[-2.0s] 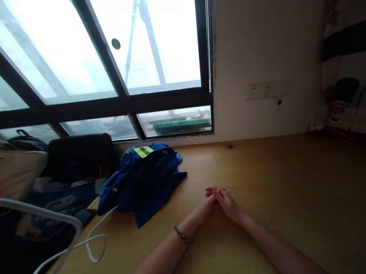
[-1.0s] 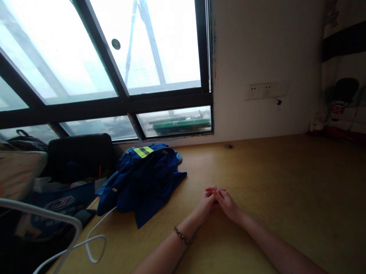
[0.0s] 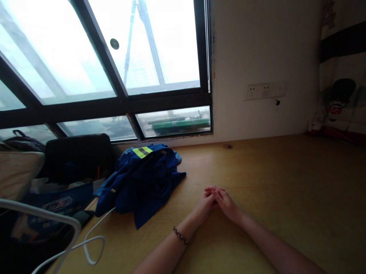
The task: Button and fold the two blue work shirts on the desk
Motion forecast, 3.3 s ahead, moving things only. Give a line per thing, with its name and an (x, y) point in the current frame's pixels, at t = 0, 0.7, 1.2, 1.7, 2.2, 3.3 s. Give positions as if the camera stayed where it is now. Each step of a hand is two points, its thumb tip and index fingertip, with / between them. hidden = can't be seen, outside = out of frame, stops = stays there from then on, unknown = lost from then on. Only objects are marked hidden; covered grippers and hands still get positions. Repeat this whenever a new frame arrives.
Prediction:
left hand: (218, 191)/(222, 191) (219, 191)/(223, 191) (218, 191)/(222, 191) (218, 191)/(222, 191) (218, 191)/(223, 191) (192, 183)/(192, 175)
right hand: (213, 191)/(206, 192) (214, 191)/(206, 191) (214, 191)/(206, 191) (214, 191)/(206, 191) (214, 190)/(206, 190) (233, 172)/(227, 171)

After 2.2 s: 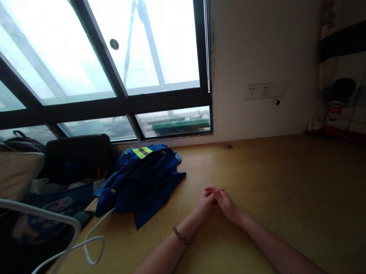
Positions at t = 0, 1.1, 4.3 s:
dark blue work shirt with reflective stripes: (145, 180) (145, 180) (228, 226)
left hand: (218, 191)/(223, 191) (192, 184)/(192, 175) (214, 196)/(208, 182)
right hand: (214, 191)/(206, 190) (233, 172)/(227, 171) unknown

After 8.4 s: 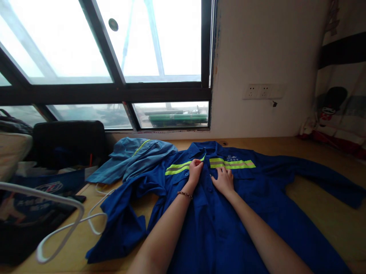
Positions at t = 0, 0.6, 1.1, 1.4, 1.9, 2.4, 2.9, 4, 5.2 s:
right hand: (212, 175)/(216, 170) (224, 170)/(224, 168) (225, 165)/(225, 166) (223, 165)/(224, 163) (217, 169)/(216, 168) (217, 162)/(212, 163) (214, 165)/(211, 163) (209, 170)/(205, 168) (210, 169)/(205, 163)

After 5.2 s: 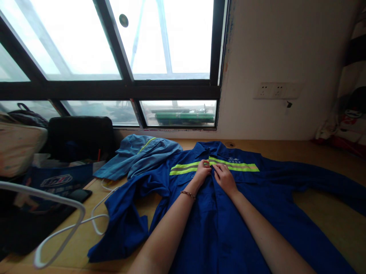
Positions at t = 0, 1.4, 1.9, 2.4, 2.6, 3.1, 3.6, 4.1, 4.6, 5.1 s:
dark blue work shirt with reflective stripes: (217, 204) (221, 203) (225, 207) (225, 211) (224, 210) (223, 209) (223, 206) (221, 207) stops
left hand: (212, 170)/(209, 163) (215, 168)/(216, 155) (221, 169)/(220, 156) (217, 187)/(221, 186) (220, 187)/(220, 185) (221, 187)/(219, 188) (223, 188)/(220, 185) (222, 187)/(217, 184) (220, 183)/(216, 186) (218, 185)/(214, 182)
right hand: (216, 172)/(212, 165) (218, 184)/(217, 181) (220, 186)/(225, 187) (228, 177)/(228, 180) (226, 180)/(225, 183) (226, 178)/(223, 176) (224, 183)/(221, 181) (224, 184)/(220, 183) (223, 186)/(218, 185) (221, 187)/(220, 187)

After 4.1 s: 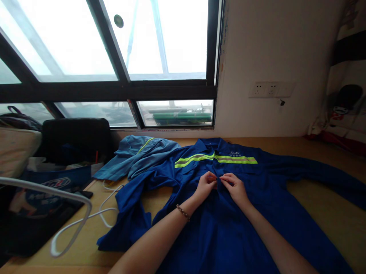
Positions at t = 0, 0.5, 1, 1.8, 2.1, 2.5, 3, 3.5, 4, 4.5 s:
left hand: (220, 182)/(215, 179) (218, 178)/(214, 181) (217, 181)/(213, 178) (217, 183)/(212, 176) (218, 185)/(214, 178) (219, 184)/(217, 177) (215, 173)/(217, 164) (219, 186)/(219, 163) (230, 191)/(216, 169) (226, 194)/(228, 191)
right hand: (222, 180)/(219, 178) (221, 181)/(217, 180) (219, 183)/(218, 182) (219, 182)/(218, 180) (219, 180)/(220, 183) (224, 176)/(224, 181) (218, 168)/(218, 174) (227, 186)/(227, 191) (227, 198)/(226, 189) (244, 181)/(243, 180)

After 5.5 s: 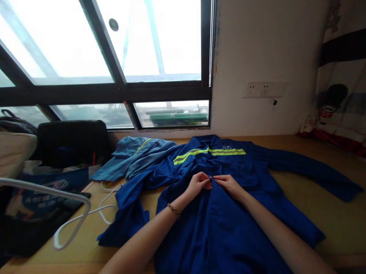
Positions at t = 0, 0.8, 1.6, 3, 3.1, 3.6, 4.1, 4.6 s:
dark blue work shirt with reflective stripes: (215, 193) (214, 191) (213, 192) (218, 196) (219, 197) (218, 202) (220, 200) (220, 207)
left hand: (212, 180)/(209, 180) (213, 181)/(210, 184) (212, 181)/(207, 178) (227, 212)/(225, 200) (233, 218)/(225, 201) (231, 212)/(224, 203) (231, 222)/(231, 215) (225, 251)/(226, 252)
right hand: (216, 181)/(211, 179) (213, 183)/(214, 185) (211, 184)/(215, 181) (220, 219)/(226, 205) (235, 230)/(233, 216) (244, 244)/(232, 223) (278, 226)/(261, 209) (231, 255)/(236, 256)

